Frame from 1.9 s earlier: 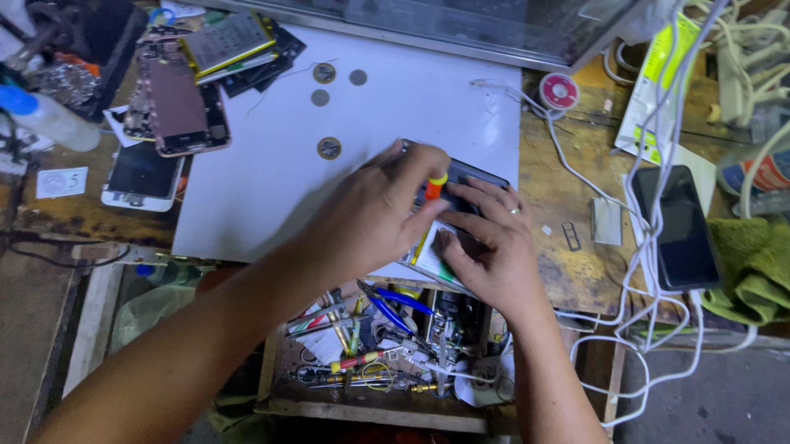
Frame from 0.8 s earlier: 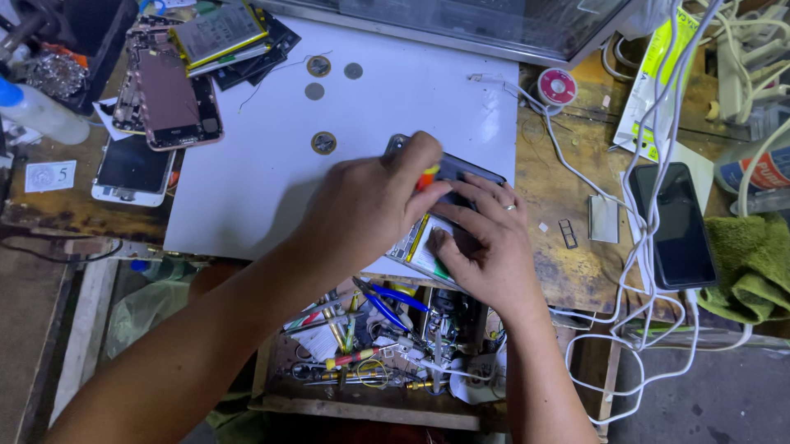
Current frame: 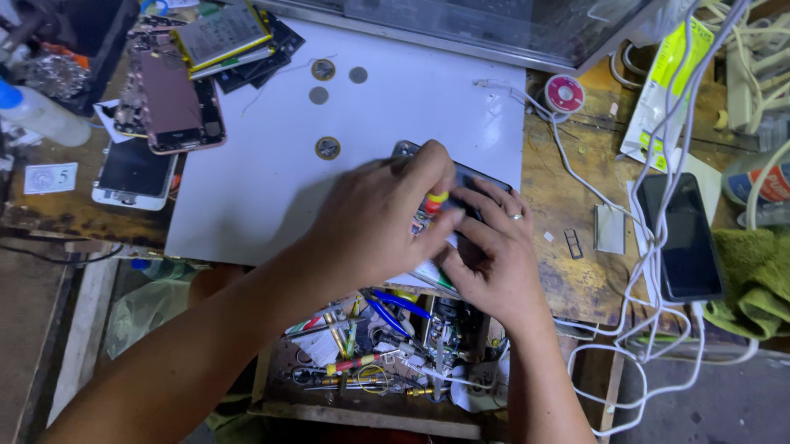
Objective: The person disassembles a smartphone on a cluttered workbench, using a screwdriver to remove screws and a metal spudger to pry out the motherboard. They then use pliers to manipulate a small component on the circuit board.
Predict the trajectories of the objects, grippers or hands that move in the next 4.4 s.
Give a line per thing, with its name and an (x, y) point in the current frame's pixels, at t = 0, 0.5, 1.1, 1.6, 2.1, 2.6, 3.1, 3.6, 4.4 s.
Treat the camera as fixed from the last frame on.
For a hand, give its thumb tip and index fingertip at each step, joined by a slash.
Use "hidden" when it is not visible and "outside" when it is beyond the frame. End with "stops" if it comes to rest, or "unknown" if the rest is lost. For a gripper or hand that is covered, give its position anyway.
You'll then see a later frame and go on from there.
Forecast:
orange screwdriver with yellow cap: (432, 205) (436, 197) (424, 197) (391, 173) (383, 182) (399, 191) (434, 210) (411, 190) (406, 198)
left hand: (452, 219)/(434, 186) (440, 212)/(436, 179) (442, 216)/(422, 174) (415, 186)/(365, 149) (403, 192)/(365, 159) (416, 207)/(394, 167) (430, 216)/(437, 189) (426, 196)/(407, 169) (419, 214)/(406, 178)
right hand: (442, 250)/(445, 221) (436, 252)/(438, 217) (432, 253)/(436, 216) (437, 230)/(445, 218) (419, 267)/(431, 221) (416, 270)/(427, 222) (421, 261)/(429, 222) (414, 270)/(427, 225) (415, 269)/(424, 223)

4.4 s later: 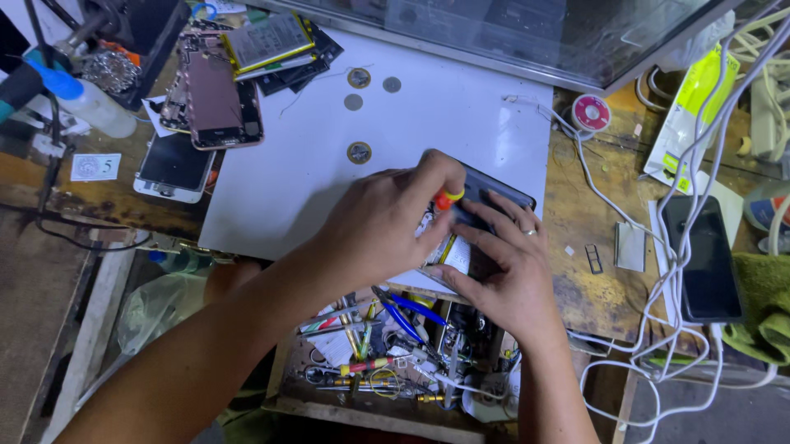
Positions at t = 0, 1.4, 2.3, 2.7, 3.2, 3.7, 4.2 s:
orange screwdriver with yellow cap: (443, 202) (432, 212) (422, 231) (416, 226) (442, 251) (443, 248) (421, 239)
left hand: (453, 218)/(446, 183) (455, 229)/(444, 189) (444, 240)/(420, 211) (435, 241)/(408, 207) (434, 270)/(446, 245) (454, 254)/(445, 230) (443, 243)/(420, 217)
right hand: (440, 273)/(453, 229) (433, 286)/(452, 223) (436, 285)/(455, 224) (437, 287)/(456, 228) (437, 286)/(458, 228) (440, 285)/(459, 227) (422, 292)/(439, 252)

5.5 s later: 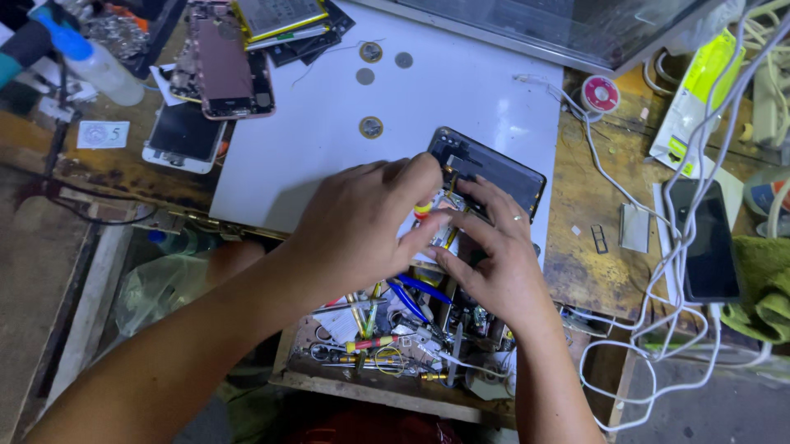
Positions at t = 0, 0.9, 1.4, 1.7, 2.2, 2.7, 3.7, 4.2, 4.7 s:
orange screwdriver with yellow cap: (421, 213) (426, 206) (411, 216) (410, 216) (418, 228) (415, 227) (411, 227) (419, 228) (404, 195)
left hand: (441, 221)/(421, 194) (442, 232)/(422, 184) (433, 228)/(403, 199) (431, 230)/(403, 199) (438, 243)/(418, 207) (440, 237)/(423, 212) (435, 231)/(411, 206) (437, 240)/(427, 210) (424, 209)/(395, 176)
right hand: (437, 255)/(447, 215) (441, 259)/(435, 223) (437, 256)/(435, 223) (438, 257)/(434, 223) (437, 257)/(436, 223) (438, 256)/(443, 209) (442, 254)/(433, 212) (444, 256)/(431, 220) (426, 252)/(425, 219)

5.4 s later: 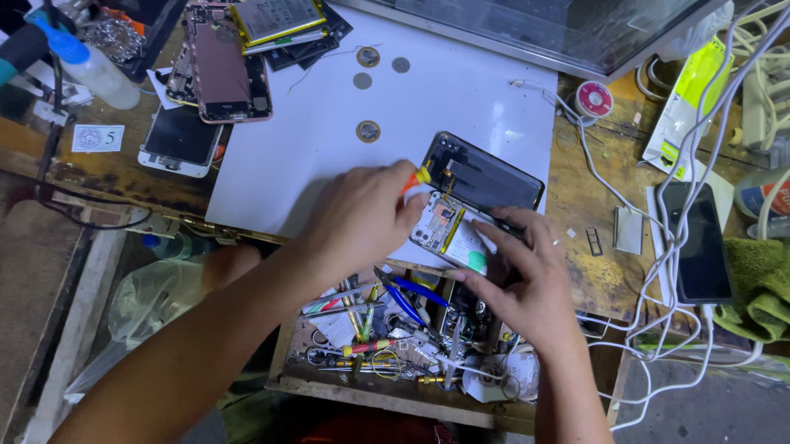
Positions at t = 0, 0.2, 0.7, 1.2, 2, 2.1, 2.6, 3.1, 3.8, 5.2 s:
orange screwdriver with yellow cap: (411, 186) (428, 211) (410, 196) (409, 195) (418, 207) (421, 212) (453, 242) (457, 241) (462, 239) (441, 231)
left hand: (422, 198)/(403, 192) (440, 226)/(416, 217) (428, 211)/(410, 210) (427, 208)/(409, 207) (428, 225)/(405, 175) (428, 230)/(411, 186) (436, 250)/(457, 228) (459, 246)/(448, 222) (455, 249)/(467, 222) (459, 240)/(450, 221)

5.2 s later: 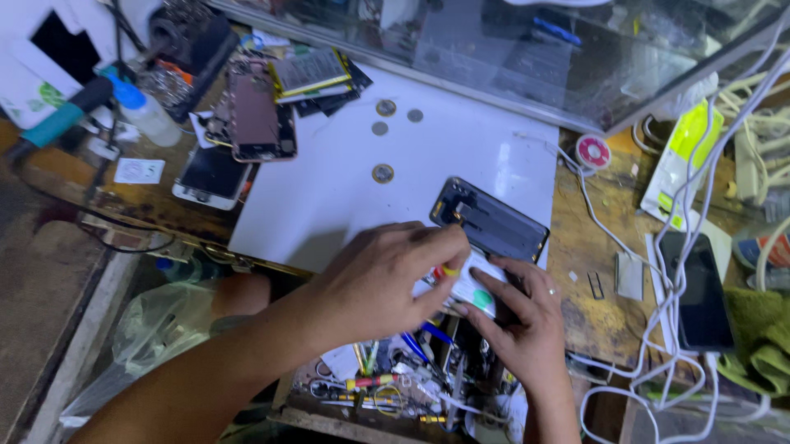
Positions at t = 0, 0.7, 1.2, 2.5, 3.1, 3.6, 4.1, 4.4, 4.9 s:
orange screwdriver with yellow cap: (442, 271) (426, 225) (435, 244) (464, 248) (441, 220) (383, 213) (364, 127) stops
thin metal spudger: hidden hidden hidden hidden hidden hidden hidden (371, 307) (415, 270)
left hand: (458, 280)/(450, 262) (438, 236)/(421, 203) (443, 255)/(424, 249) (442, 280)/(439, 265) (458, 226)/(438, 225) (392, 256)/(388, 230) (351, 348)/(359, 328) (405, 290)/(393, 281) (436, 274)/(427, 262)
right hand: (463, 310)/(477, 272) (456, 310)/(472, 272) (455, 310)/(474, 271) (465, 306)/(478, 272) (457, 306)/(477, 262) (478, 298)/(483, 285) (460, 307)/(474, 277) stops

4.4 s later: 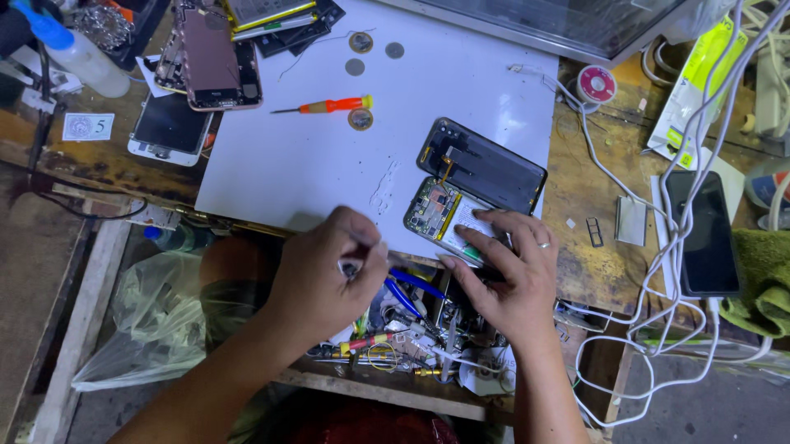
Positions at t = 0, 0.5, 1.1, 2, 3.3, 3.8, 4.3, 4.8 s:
thin metal spudger: (352, 266) (399, 226) (379, 221) (381, 224) (424, 190) (407, 174) (412, 167) (414, 169)
left hand: (388, 248)/(375, 238) (423, 230)/(412, 216) (400, 216)/(399, 216) (402, 218)/(403, 218) (437, 189)/(429, 188) (425, 177)/(420, 173) (430, 166)/(419, 164) (432, 167)/(419, 165)

